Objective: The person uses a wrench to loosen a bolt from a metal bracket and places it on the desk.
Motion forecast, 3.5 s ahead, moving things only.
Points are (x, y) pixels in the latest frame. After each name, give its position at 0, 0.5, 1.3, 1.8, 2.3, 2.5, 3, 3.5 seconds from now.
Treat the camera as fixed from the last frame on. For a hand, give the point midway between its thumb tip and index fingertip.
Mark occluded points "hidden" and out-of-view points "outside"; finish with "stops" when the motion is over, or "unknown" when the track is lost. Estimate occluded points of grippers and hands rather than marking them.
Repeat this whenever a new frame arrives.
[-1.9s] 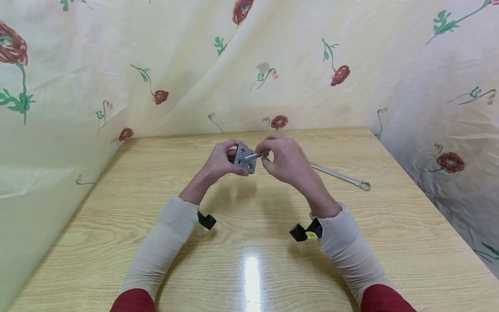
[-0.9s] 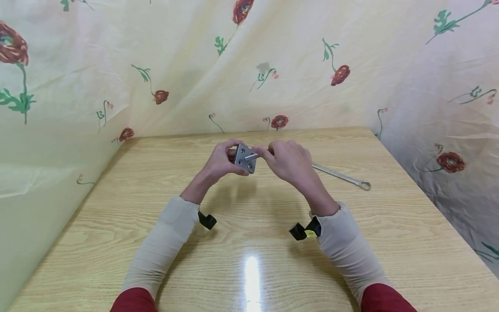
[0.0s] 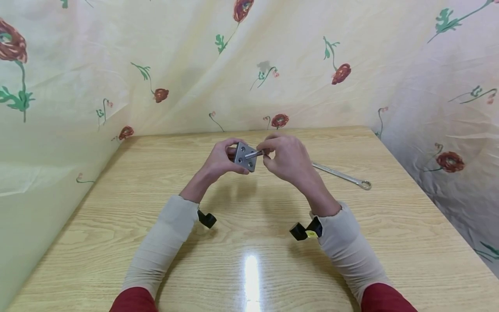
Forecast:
square gray metal bracket with holes: (246, 157) (244, 156) (245, 157) (245, 157) (243, 155) (243, 155) (234, 151) (227, 151)
long metal bolt: (256, 154) (256, 153) (254, 154) (256, 153) (255, 153) (256, 152) (269, 143) (266, 149)
left hand: (256, 158) (255, 157) (255, 158) (256, 158) (255, 157) (254, 156) (244, 152) (236, 152)
right hand: (270, 154) (262, 148) (269, 155) (271, 153) (269, 153) (270, 151) (282, 141) (278, 147)

